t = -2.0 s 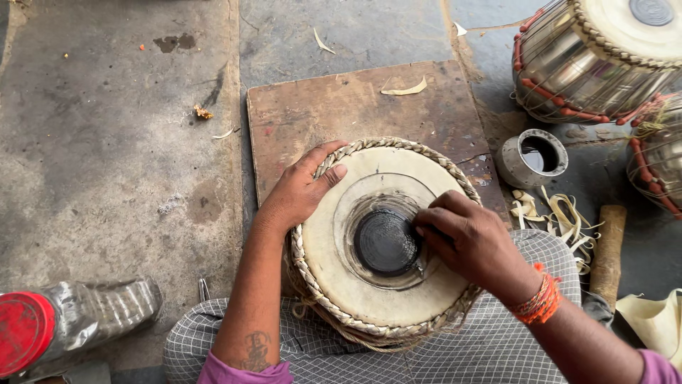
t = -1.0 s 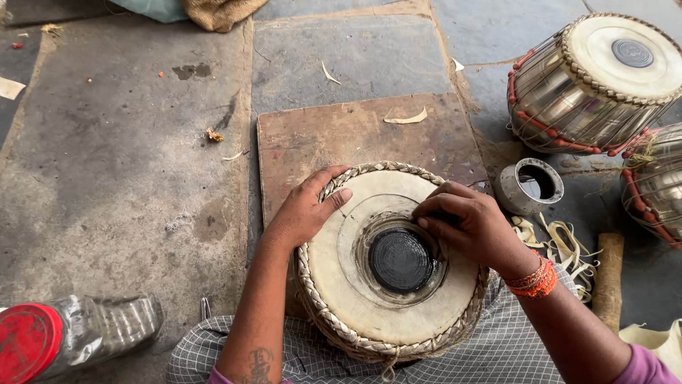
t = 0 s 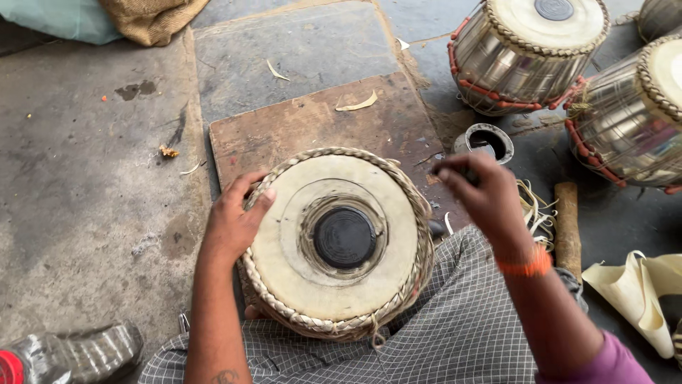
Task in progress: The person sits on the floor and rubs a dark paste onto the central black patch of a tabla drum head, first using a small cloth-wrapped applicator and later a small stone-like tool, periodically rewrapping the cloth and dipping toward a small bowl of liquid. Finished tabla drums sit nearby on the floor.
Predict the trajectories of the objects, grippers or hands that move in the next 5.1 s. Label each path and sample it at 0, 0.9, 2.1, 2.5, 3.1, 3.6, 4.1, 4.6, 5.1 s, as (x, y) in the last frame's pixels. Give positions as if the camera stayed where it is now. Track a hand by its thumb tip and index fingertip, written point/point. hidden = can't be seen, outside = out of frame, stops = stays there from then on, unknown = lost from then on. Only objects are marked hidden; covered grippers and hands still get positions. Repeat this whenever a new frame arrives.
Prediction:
grey cloth rag: (570, 286) (570, 286) (579, 348) (544, 341) (519, 340) (519, 330) (517, 368) (508, 360) (503, 295)
small flat dark scraper: (464, 174) (425, 204) (436, 208) stops
left hand: (274, 191)/(263, 173) (258, 191)/(247, 191) (232, 221)/(220, 205) (487, 363)/(478, 305) (438, 323)/(430, 295) (432, 314)/(445, 309) outside/(477, 363) (481, 362)/(466, 354) (363, 246)/(360, 234)
right hand: (438, 172)/(437, 163) (421, 208)/(419, 194) (548, 290)/(549, 289) outside (590, 372)/(589, 369) (609, 347)/(616, 342) (521, 368)/(513, 347) (573, 367)/(520, 328) (506, 229)/(480, 190)

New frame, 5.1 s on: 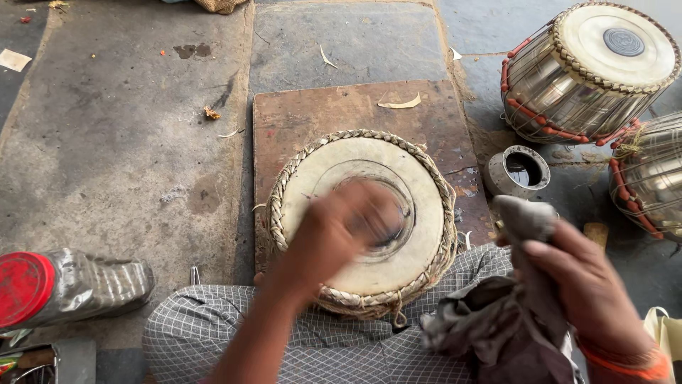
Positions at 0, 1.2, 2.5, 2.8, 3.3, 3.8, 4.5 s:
grey cloth rag: (511, 309) (486, 296) (531, 339) (481, 317) (488, 306) (491, 319) (458, 274)
left hand: (387, 229)/(386, 218) (333, 156)/(340, 140) (479, 309)/(485, 302) (424, 251)/(419, 274) (453, 277)/(439, 282) (305, 144)/(294, 122) (312, 149)/(310, 140)
right hand: (529, 245)/(510, 204) (446, 231)/(429, 220) (558, 333)/(503, 320) (502, 330)/(473, 299) (548, 314)/(491, 266) (525, 304)/(519, 267) (434, 187)/(413, 159)

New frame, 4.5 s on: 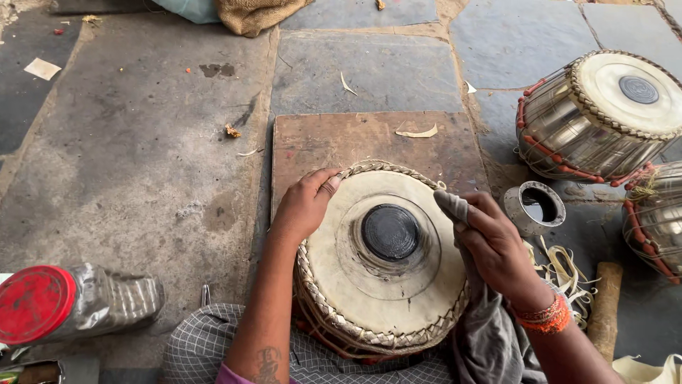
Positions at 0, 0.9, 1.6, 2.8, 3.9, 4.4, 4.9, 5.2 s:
tabla drum with braided rim and black patch: (384, 259) (383, 256) (392, 259) (392, 259) (396, 261) stops
grey cloth rag: (485, 315) (499, 331) (534, 355) (564, 360) (497, 343) (493, 332) (503, 307) (520, 321)
left hand: (338, 178)/(336, 168) (334, 186)/(335, 176) (382, 212)/(362, 182) outside/(497, 380) (353, 189)/(352, 171) (352, 193)/(355, 176) (350, 195)/(353, 177) (345, 194)/(349, 179)
right hand: (461, 225)/(440, 195) (444, 280)/(428, 261) (589, 339)/(536, 316) outside/(567, 328) (447, 232)/(418, 208) (442, 257)/(423, 240) (451, 295)/(434, 267) (441, 314)/(426, 290)

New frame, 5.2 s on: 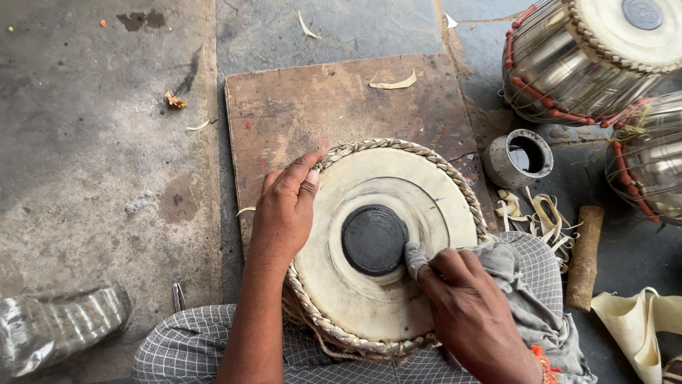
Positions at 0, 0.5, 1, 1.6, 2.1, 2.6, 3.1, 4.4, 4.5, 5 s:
grey cloth rag: (517, 299) (557, 378) outside (532, 349) (537, 350) (496, 336) (490, 340) (521, 356) (540, 379) (509, 354)
left hand: (315, 174)/(318, 153) (364, 212)/(345, 174) (486, 338)/(472, 341) (493, 305)/(472, 303) (319, 172)/(295, 145) (325, 174)/(321, 145) (318, 181)/(321, 156) (304, 207)/(291, 177) (368, 240)/(343, 207) (497, 333)/(488, 331)
right hand: (432, 296)/(415, 272) (603, 358)/(539, 335) (562, 343)/(519, 322) (616, 340)/(548, 276) (426, 297)/(421, 272) (444, 238)/(431, 230) (458, 267)/(434, 247) (559, 306)/(506, 284) (573, 369)/(508, 353) outside/(482, 343)

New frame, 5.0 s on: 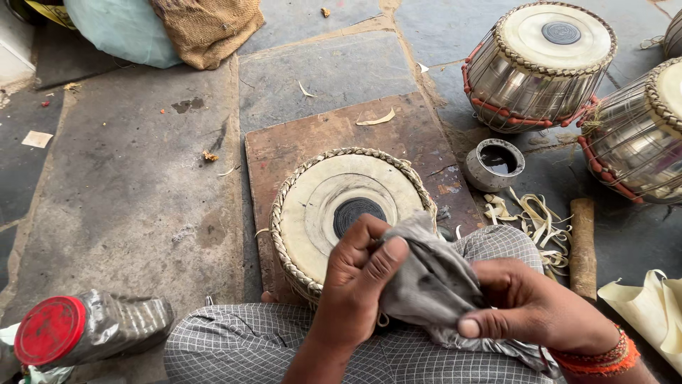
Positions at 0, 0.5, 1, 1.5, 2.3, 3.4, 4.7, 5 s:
tabla drum with braided rim and black patch: (354, 231) (354, 231) (360, 235) (357, 237) (354, 238) (334, 229) (353, 238) (356, 236)
grey cloth rag: (437, 283) (463, 279) (479, 283) (448, 279) (465, 279) (419, 285) (445, 298) (452, 294)
left hand: (397, 244)/(401, 251) (449, 341)/(417, 330) (291, 195)/(277, 206) (299, 187)/(295, 170) (296, 192)/(295, 177) (375, 238)/(375, 260) (290, 190)/(289, 171) (286, 196)/(282, 184)
right hand: (463, 327)/(440, 298) (476, 265)/(461, 230) (403, 243)/(394, 216) (409, 195)/(385, 172) (411, 253)/(402, 239) (449, 317)/(445, 291) (396, 241)/(382, 224) (397, 193)/(403, 199)

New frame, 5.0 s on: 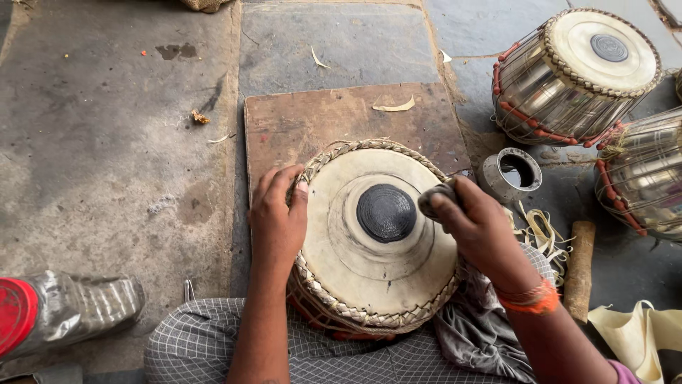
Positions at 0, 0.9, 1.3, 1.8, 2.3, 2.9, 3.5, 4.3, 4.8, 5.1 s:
tabla drum with braided rim and black patch: (375, 238) (382, 240) (381, 239) (381, 239) (379, 240) (383, 238) (384, 238) (379, 237) (368, 235) (344, 235)
grey cloth rag: (485, 320) (470, 308) (468, 316) (474, 283) (478, 288) (488, 302) (494, 311) (470, 332) (572, 363) (534, 375)
left hand: (303, 183)/(298, 167) (312, 180)/(308, 167) (313, 179)/(310, 168) (313, 178)/(310, 167) (312, 182)/(309, 170) (312, 179)/(308, 170) (312, 178)/(308, 171) (309, 175)/(305, 164) (311, 173)/(306, 156) (315, 156)/(316, 141)
right hand: (435, 199)/(438, 206) (382, 257)/(377, 241) (373, 194)/(374, 186) (390, 184)/(380, 181) (402, 197)/(393, 183) (372, 254)/(364, 240) (381, 261)/(376, 248) (380, 184)/(378, 176) (613, 363)/(611, 361) (557, 329)/(545, 316)

